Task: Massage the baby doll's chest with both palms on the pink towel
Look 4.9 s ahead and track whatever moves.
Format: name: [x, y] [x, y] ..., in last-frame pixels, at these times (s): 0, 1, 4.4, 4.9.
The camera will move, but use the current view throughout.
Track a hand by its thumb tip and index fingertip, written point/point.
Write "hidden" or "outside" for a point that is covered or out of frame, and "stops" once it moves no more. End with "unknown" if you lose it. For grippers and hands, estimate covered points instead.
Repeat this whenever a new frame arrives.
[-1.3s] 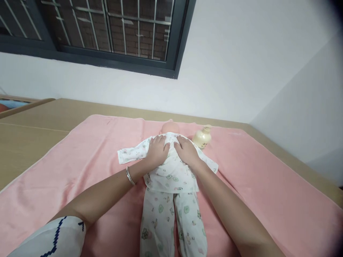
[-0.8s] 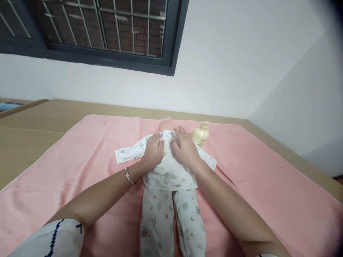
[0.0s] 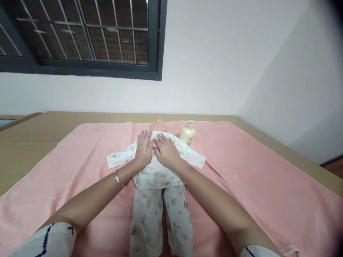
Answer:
left hand: [151, 140]/[153, 133] [159, 131]/[180, 136] unknown
right hand: [156, 145]/[154, 137] [160, 143]/[155, 129] [128, 252]/[112, 211] [150, 156]/[141, 140]

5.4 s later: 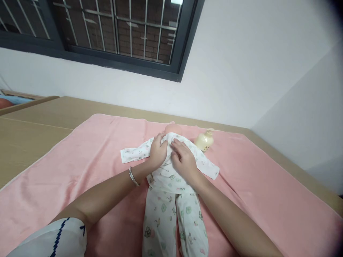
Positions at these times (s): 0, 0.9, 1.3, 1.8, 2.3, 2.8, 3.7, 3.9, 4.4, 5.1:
left hand: [166, 141]/[168, 135] [166, 143]/[169, 139] [167, 145]/[169, 140] [169, 147]/[173, 140] [170, 144]/[167, 137] [170, 144]/[167, 138] [172, 144]/[170, 138] [172, 148]/[170, 140] stops
right hand: [174, 152]/[168, 143] [172, 148]/[172, 140] [172, 153]/[168, 143] [172, 151]/[169, 142] [175, 149]/[175, 144] [176, 150]/[175, 144] [177, 145]/[177, 138] [177, 146]/[177, 139] [177, 151]/[178, 143] [178, 150]/[178, 142]

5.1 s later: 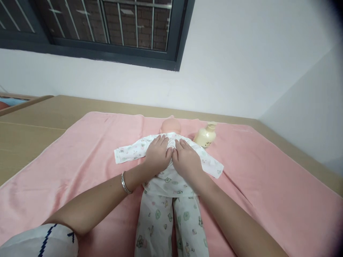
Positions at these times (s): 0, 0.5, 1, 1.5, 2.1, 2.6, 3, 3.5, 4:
left hand: [169, 147]/[168, 138] [168, 140]/[165, 133] [167, 140]/[167, 133] [169, 143]/[168, 134] [169, 146]/[168, 136] [170, 147]/[167, 139] [169, 145]/[165, 136] [169, 143]/[165, 135] [167, 141]/[166, 135]

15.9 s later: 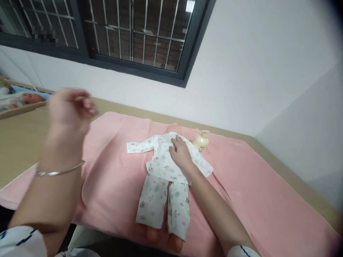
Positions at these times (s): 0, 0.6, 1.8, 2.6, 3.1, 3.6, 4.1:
left hand: [103, 97]/[103, 96] [193, 121]/[200, 127] [168, 120]/[184, 125] [178, 140]/[182, 130] [171, 132]/[170, 126] [171, 135]/[171, 129] [170, 141]/[171, 137]
right hand: [173, 145]/[172, 137] [201, 138]/[203, 130] [156, 153]/[171, 126] [164, 161]/[180, 130] [170, 141]/[169, 134] [171, 140]/[169, 135] [176, 138]/[178, 140]

